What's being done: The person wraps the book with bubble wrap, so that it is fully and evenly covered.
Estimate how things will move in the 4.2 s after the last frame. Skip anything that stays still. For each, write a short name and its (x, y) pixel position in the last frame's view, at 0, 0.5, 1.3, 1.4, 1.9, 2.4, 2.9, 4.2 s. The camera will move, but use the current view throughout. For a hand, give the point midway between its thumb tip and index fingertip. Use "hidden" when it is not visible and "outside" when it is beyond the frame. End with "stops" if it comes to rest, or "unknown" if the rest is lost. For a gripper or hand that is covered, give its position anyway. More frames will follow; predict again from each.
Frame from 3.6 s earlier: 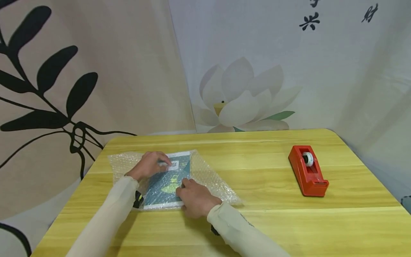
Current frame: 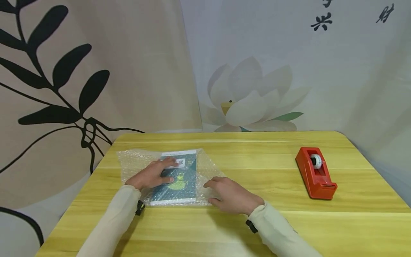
clear bubble wrap sheet: (180, 178) (181, 179) (182, 179) (182, 179) (181, 178) (180, 178) (178, 178) (168, 179)
right hand: (202, 193) (213, 186) (224, 179) (224, 179) (219, 175) (206, 181) (193, 181) (179, 191)

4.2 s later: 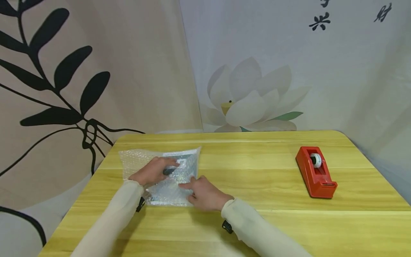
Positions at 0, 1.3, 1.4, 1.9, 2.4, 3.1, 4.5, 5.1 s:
left hand: (171, 172) (174, 174) (174, 174) (174, 174) (172, 170) (149, 162) (134, 163) (152, 159)

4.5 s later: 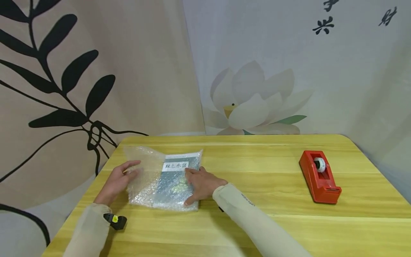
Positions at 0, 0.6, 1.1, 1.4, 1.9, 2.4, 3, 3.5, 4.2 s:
clear bubble wrap sheet: (165, 180) (168, 180) (176, 182) (179, 182) stops
left hand: (137, 165) (155, 160) (178, 165) (184, 169) (173, 172) (174, 181) (175, 181) (179, 180) (181, 180)
right hand: (182, 193) (183, 196) (182, 194) (183, 194) (182, 194) (182, 193) (181, 192) (182, 193) (200, 189)

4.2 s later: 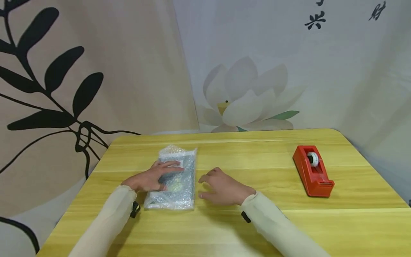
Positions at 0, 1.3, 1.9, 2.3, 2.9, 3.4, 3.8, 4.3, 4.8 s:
piece of clear tape: hidden hidden (321, 176) (322, 167) (319, 139) (335, 185) (333, 186) (329, 186) (297, 189)
right hand: (195, 189) (304, 173) (317, 178) (317, 168) (318, 134) (333, 183) (328, 189) (322, 191) (291, 192)

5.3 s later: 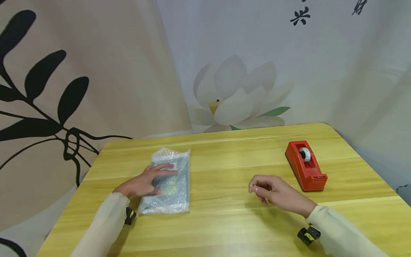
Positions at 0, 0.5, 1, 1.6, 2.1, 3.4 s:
piece of clear tape: (252, 188) (221, 184) (198, 178) (177, 180) (171, 180) (174, 181)
right hand: (247, 190) (217, 186) (194, 181) (173, 184) (168, 184) (174, 182)

